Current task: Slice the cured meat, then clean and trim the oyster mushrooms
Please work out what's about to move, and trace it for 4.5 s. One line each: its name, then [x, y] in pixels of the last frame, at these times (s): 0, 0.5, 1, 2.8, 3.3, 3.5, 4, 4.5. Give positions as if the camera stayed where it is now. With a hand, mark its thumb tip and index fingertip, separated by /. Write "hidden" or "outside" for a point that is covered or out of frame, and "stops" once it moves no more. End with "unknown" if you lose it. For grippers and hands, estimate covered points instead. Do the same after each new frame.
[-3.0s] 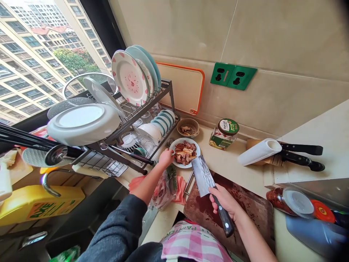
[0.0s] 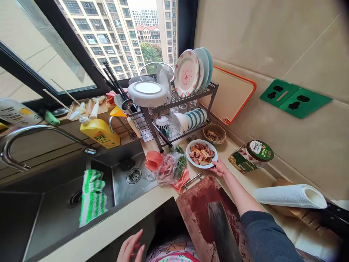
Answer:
plate of sliced cured meat: [202, 154] [218, 212] hidden hidden hidden hidden hidden hidden
right hand: [211, 161]/[211, 158] [232, 242]/[235, 230] unknown

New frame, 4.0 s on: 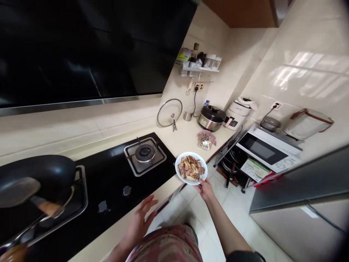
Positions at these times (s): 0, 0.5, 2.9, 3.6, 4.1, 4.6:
plate of sliced cured meat: [191, 168] [187, 145] hidden hidden hidden hidden
left hand: [155, 210]/[158, 202] [180, 182]/[176, 178] unknown
right hand: [198, 178]/[200, 175] [194, 149]/[194, 148] unknown

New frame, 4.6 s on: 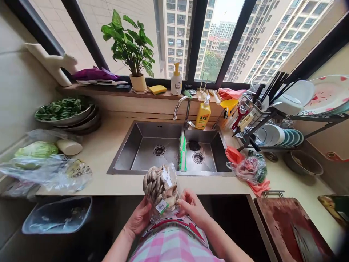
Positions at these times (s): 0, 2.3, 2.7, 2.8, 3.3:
plastic pack of oyster mushrooms: [162, 190] hidden [150, 178] [152, 178] [159, 170]
curved chrome faucet: [183, 106] [187, 112] [182, 109] [182, 107] [196, 105]
right hand: [178, 203]/[185, 204] [187, 126]/[187, 122] [177, 115]/[173, 111] [177, 114]/[174, 112] [194, 121]/[193, 116]

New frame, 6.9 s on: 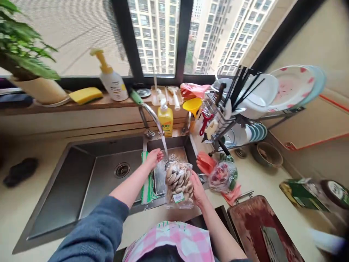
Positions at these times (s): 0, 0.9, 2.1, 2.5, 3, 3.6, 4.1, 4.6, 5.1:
plastic pack of oyster mushrooms: [179, 184] [182, 181] [144, 201] [140, 202] [124, 219] [135, 195] [153, 190] [148, 191] [151, 195]
round metal sink stopper: [240, 153] [240, 153] hidden [198, 165] [170, 167] hidden hidden [164, 167] [164, 167]
left hand: [161, 150]/[160, 150] [171, 165]/[178, 170] [130, 198]/[144, 192] [125, 198]/[139, 194] [110, 216]/[123, 205] [116, 195]/[133, 187] [137, 216]/[143, 194] [137, 207]/[139, 191] [148, 206]/[147, 189]

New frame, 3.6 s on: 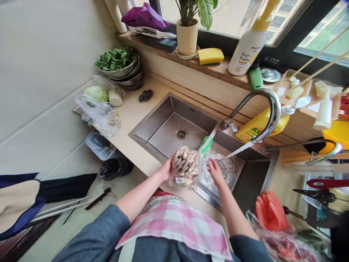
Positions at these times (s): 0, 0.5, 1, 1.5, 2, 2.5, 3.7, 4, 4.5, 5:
plastic pack of oyster mushrooms: [185, 167] [203, 182] [200, 179] [200, 185] [200, 193] [201, 192] [212, 186] [207, 184] [211, 186] [217, 183]
left hand: [176, 154]/[187, 159] [185, 191]/[195, 175] [187, 183]/[192, 169] [193, 189]/[198, 173] [200, 186]/[204, 175] [200, 183]/[206, 175] [197, 176]/[202, 169] [192, 169]/[195, 167] [202, 175]/[202, 175] [215, 169]/[211, 172]
right hand: [208, 163]/[209, 160] [218, 183]/[218, 179] [216, 185]/[219, 179] [197, 188]/[197, 183] [200, 184]/[201, 183] [207, 179]/[206, 184] [201, 198]/[199, 203] [223, 213]/[220, 217] [211, 208]/[217, 199] [217, 190]/[224, 191]

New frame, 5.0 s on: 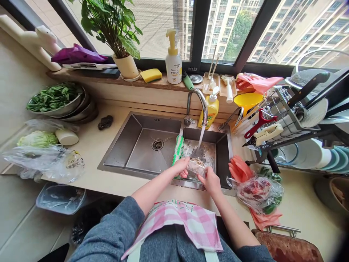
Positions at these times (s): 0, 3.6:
plastic pack of oyster mushrooms: [196, 168] [146, 174]
left hand: [191, 158]/[190, 163] [103, 251]/[108, 245]
right hand: [199, 174]/[204, 172] [116, 240]/[124, 241]

